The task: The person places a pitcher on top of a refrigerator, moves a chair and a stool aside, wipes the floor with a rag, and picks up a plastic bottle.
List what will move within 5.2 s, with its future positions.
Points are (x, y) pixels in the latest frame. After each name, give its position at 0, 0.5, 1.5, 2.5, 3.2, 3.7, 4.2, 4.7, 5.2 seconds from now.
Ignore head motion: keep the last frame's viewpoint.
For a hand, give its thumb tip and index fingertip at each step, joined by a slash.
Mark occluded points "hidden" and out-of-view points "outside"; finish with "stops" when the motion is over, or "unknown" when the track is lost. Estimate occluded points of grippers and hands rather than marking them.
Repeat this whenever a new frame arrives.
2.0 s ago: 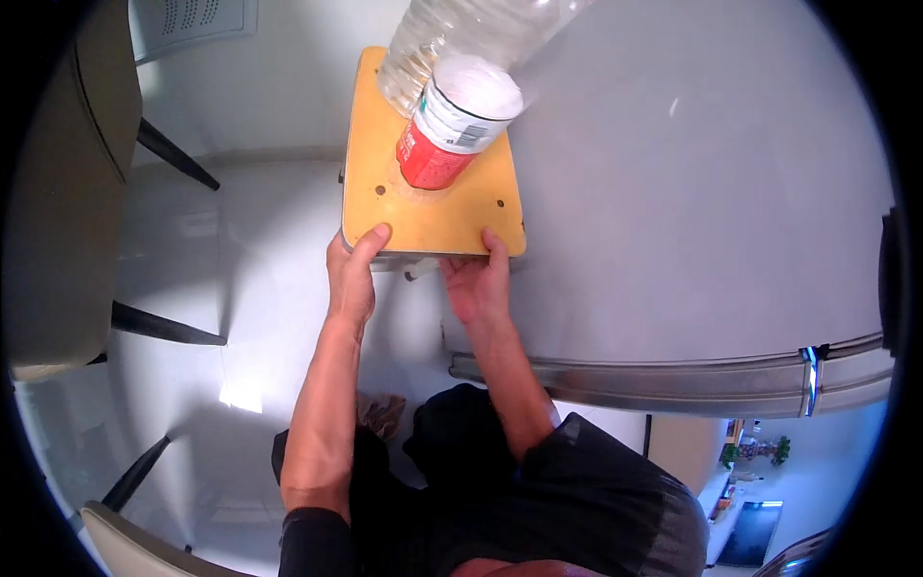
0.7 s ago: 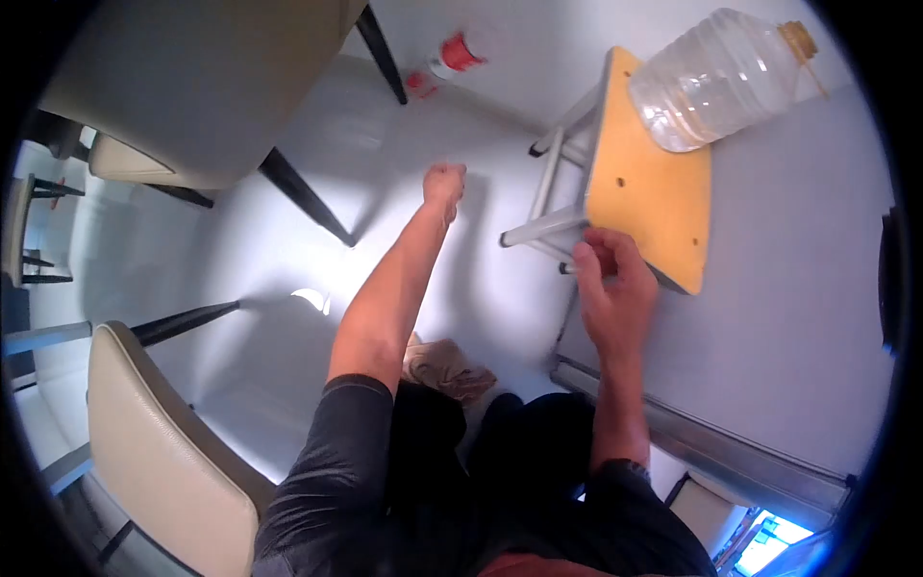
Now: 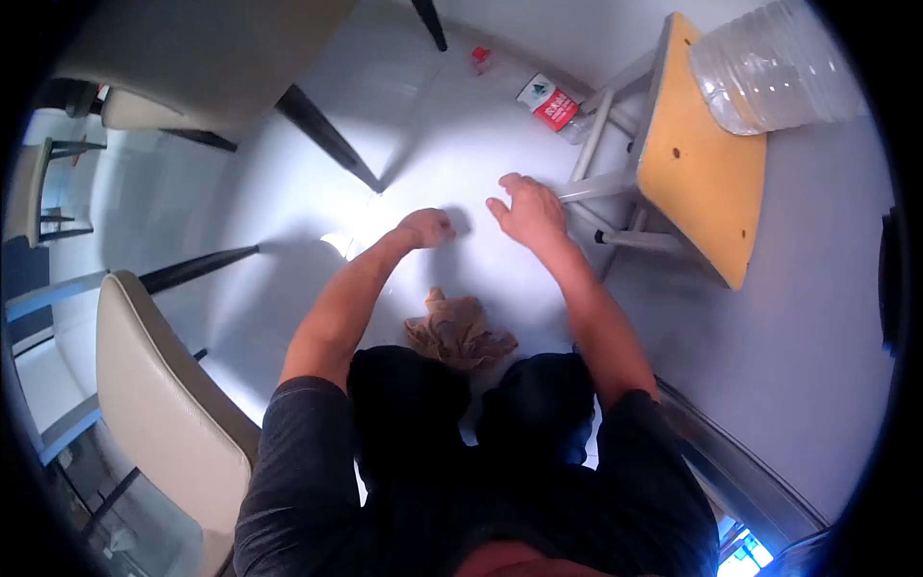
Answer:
beige rag with orange trim: (457, 333) (463, 338) (451, 308) (451, 308) (451, 308) (452, 308) (355, 225) (316, 198) (480, 332)
left hand: (453, 238)/(446, 232) (451, 339)/(465, 307) (390, 213)/(377, 196) (397, 222)/(394, 219) (371, 169)/(356, 189) (462, 338)/(470, 322) (346, 225)/(342, 223) (339, 215)/(323, 200) (482, 342)/(496, 333)
right hand: (490, 203)/(504, 186) (503, 215)/(515, 201) (493, 245)/(500, 232) stops

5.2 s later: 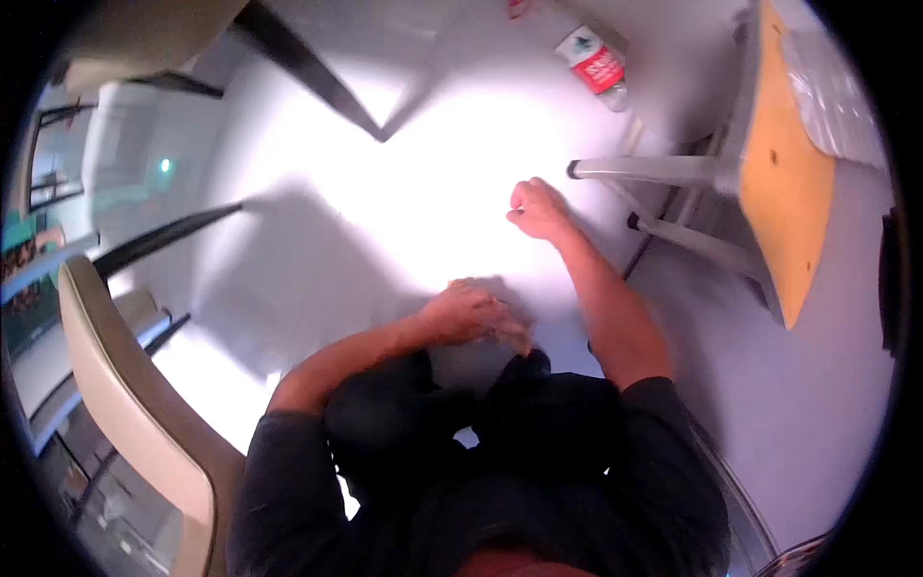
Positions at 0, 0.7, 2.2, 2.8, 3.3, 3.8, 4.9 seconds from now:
beige rag with orange trim: (487, 317) (462, 245) (470, 229) (571, 102) (454, 321) (482, 267) (491, 252)
left hand: (489, 331)/(506, 322) (441, 178)/(446, 149) (430, 168)/(447, 149) (428, 168)/(444, 149) (428, 167)/(446, 149) (430, 170)/(444, 154) (559, 31)/(583, 7)
right hand: (512, 215)/(520, 208) (519, 80)/(531, 71) (470, 251)/(462, 235) (562, 118)/(581, 107) (474, 347)/(460, 332) (488, 283)/(491, 270) (495, 206)/(501, 197)

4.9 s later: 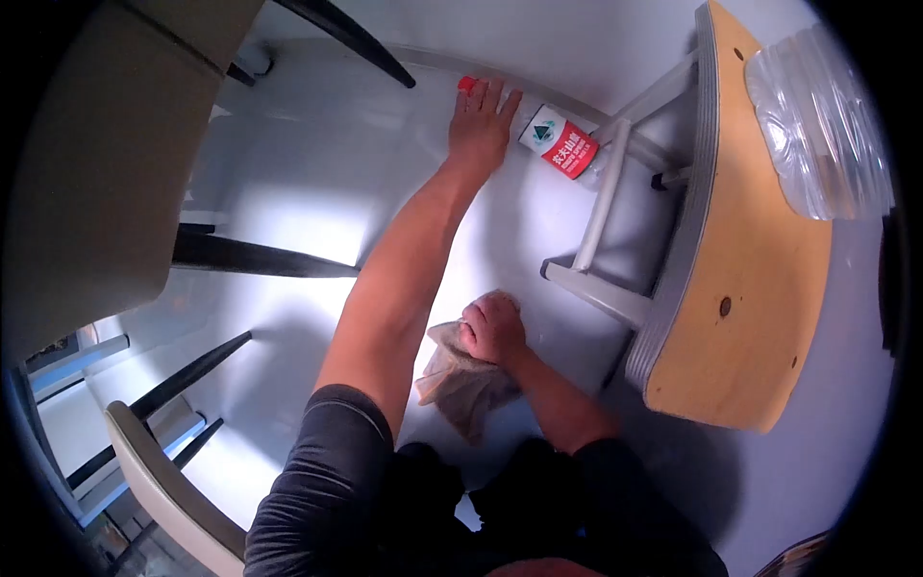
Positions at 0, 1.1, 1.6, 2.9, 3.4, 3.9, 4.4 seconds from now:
plastic bottle with red label: (551, 137) (393, 301) (381, 323) stops
beige rag with orange trim: (466, 375) (470, 372) (467, 374) (512, 130) (514, 123) (494, 139) (504, 134)
left hand: (498, 125)/(516, 89) (397, 361)/(359, 334) (317, 299)/(309, 293) (336, 276)/(323, 266) stops
right hand: (468, 325)/(471, 318) (466, 326)/(472, 322) (479, 379)/(466, 347) (509, 127)/(535, 113) (513, 133)/(541, 125) (504, 136)/(529, 120) (516, 130)/(548, 121)

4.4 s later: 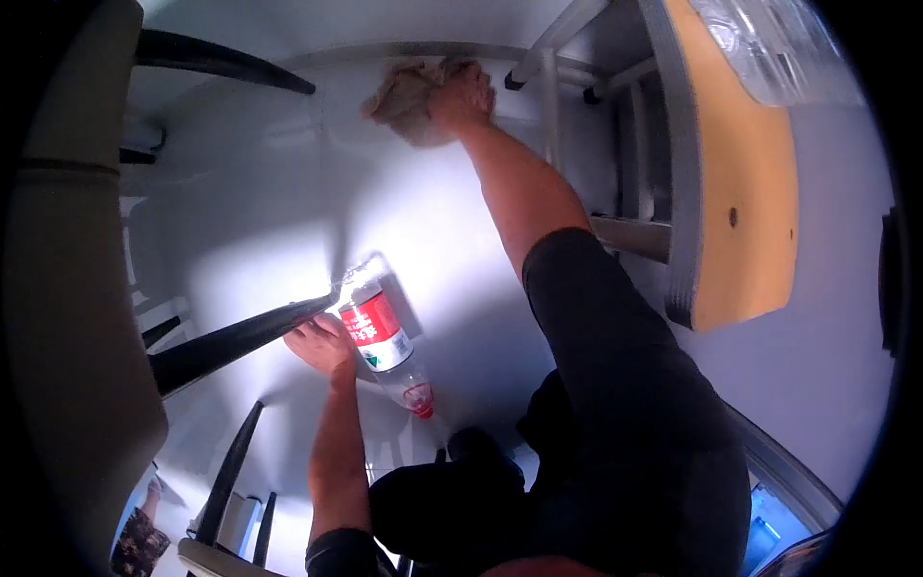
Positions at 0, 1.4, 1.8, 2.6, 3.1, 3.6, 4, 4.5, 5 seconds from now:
beige rag with orange trim: (424, 101) (401, 149) (403, 149) (408, 168) (422, 187) (431, 190) stops
left hand: (318, 316)/(302, 312) (316, 314)/(296, 310) (317, 315)/(297, 310) (322, 313)/(300, 305) (330, 325)/(303, 303) (342, 325)/(323, 309) (341, 327)/(318, 315) stops
right hand: (435, 93)/(464, 73) (433, 102)/(455, 83) (433, 105)/(456, 79) (427, 198)/(430, 172) (436, 212)/(454, 187) (453, 215)/(464, 191) stops

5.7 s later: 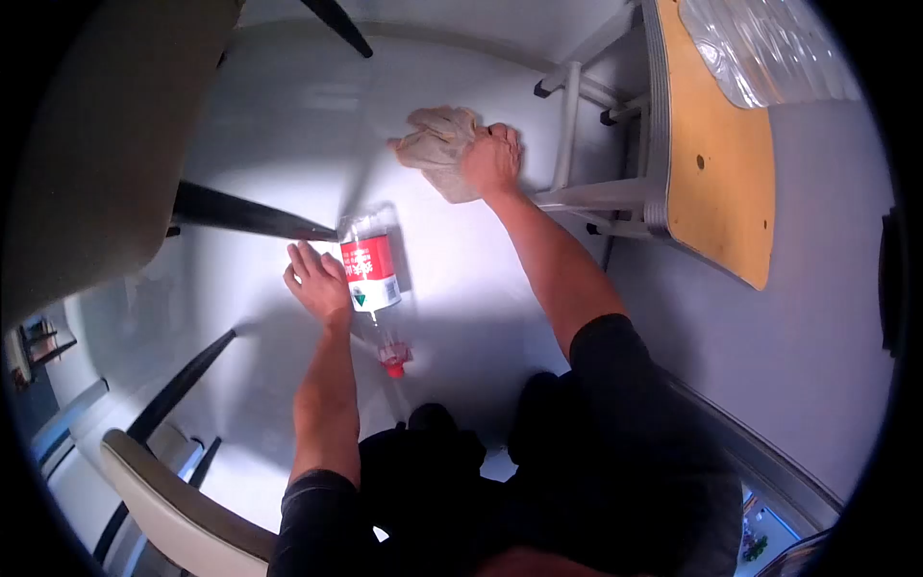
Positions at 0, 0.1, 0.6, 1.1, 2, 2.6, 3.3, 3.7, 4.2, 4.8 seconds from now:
beige rag with orange trim: (447, 150) (457, 135) (466, 110) (466, 100) (472, 95) (469, 100) (459, 109) (469, 89) (473, 91) (485, 91)
right hand: (472, 143)/(478, 136) (487, 120)/(491, 113) (481, 106)/(497, 81) (486, 87)/(497, 69) (493, 96)/(501, 89) (502, 86)/(506, 82) (488, 95)/(493, 85) (504, 80)/(505, 74) (503, 76)/(507, 67) (508, 85)/(516, 82)

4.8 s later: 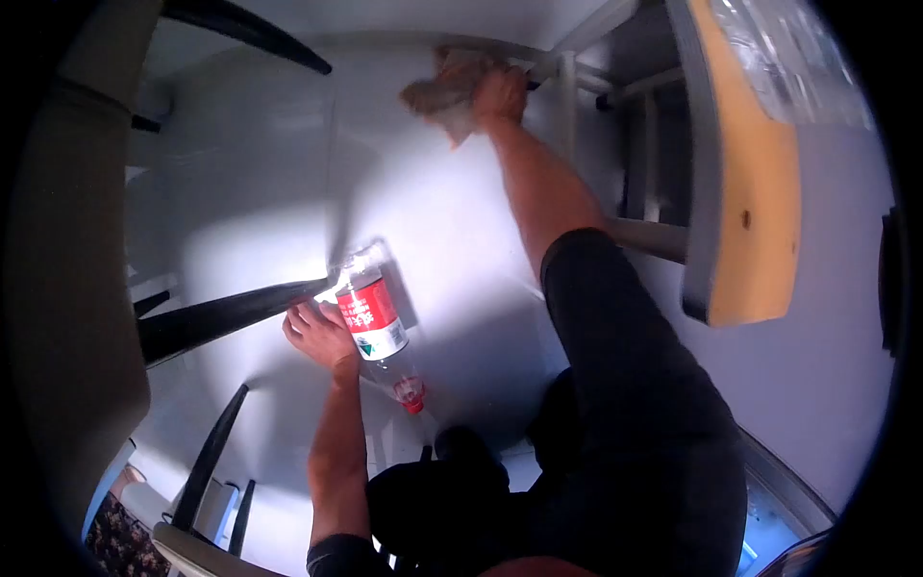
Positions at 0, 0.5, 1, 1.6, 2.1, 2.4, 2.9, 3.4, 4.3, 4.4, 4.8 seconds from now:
beige rag with orange trim: (457, 94) (459, 92) (448, 86) (399, 94) (343, 102) (396, 102) (369, 145) (375, 93) (438, 94) (441, 92) (389, 132)
right hand: (482, 83)/(491, 77) (474, 86)/(482, 75) (457, 72)/(464, 64) (418, 71)/(422, 59) (329, 68)/(317, 57) (412, 78)/(402, 60) (370, 155)/(365, 114) (376, 84)/(363, 61) (445, 88)/(440, 59) (457, 82)/(464, 65) (382, 136)/(383, 104)

